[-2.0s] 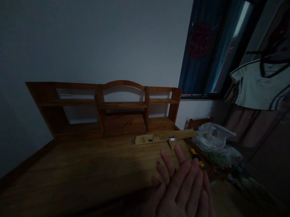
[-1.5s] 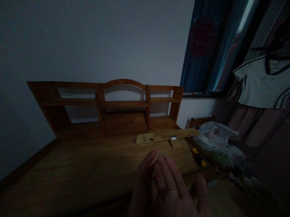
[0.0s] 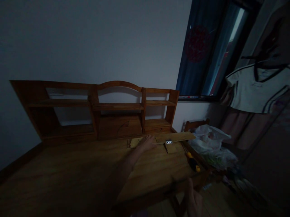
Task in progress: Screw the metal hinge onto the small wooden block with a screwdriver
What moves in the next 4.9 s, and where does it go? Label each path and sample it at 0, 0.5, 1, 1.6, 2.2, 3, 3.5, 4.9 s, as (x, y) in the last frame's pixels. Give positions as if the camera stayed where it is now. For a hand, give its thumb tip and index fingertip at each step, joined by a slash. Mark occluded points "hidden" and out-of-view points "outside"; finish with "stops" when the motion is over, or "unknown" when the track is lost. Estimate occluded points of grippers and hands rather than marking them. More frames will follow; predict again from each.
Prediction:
yellow and black screwdriver: (193, 162) (193, 162) (193, 162) (170, 143) (143, 121) (122, 132) stops
wooden plank with hinged small block: (161, 139) (149, 144) (135, 150) (114, 154) stops

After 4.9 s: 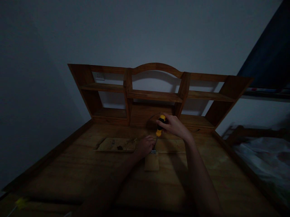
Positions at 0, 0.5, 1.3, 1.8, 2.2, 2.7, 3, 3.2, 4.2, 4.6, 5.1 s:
right hand: (157, 122)/(160, 123) (153, 122)/(158, 121) (156, 124)/(156, 121) (158, 125)/(155, 121) (157, 125)/(155, 121) (157, 126)/(154, 121) (155, 124)/(155, 122) (156, 123)/(155, 121) (155, 126)/(154, 122) (152, 125)/(152, 122) (153, 123)/(155, 121)

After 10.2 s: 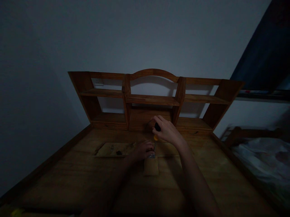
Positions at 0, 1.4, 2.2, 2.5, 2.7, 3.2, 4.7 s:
yellow and black screwdriver: (156, 134) (156, 135) (156, 135) (156, 134) (159, 130) (153, 133) (149, 136)
left hand: (155, 153)/(154, 153) (154, 151)/(155, 151) (153, 150)/(155, 151) (153, 149)/(155, 151) (152, 147)/(155, 150) (152, 148)/(155, 148) (130, 132)/(131, 132)
right hand: (155, 128)/(152, 121) (154, 130)/(152, 124) (154, 129)/(153, 125) (154, 128)/(153, 124) (159, 123)/(158, 121) (151, 128)/(151, 125) (148, 132)/(147, 126)

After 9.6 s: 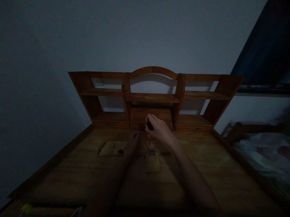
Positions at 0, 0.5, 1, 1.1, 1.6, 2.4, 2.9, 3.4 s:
left hand: (141, 131)/(143, 133) (149, 152)/(153, 146) (149, 152)/(150, 150) (149, 151)/(151, 150) (150, 151)/(151, 149) (150, 152)/(151, 150) (150, 152)/(150, 149) (150, 152)/(152, 150)

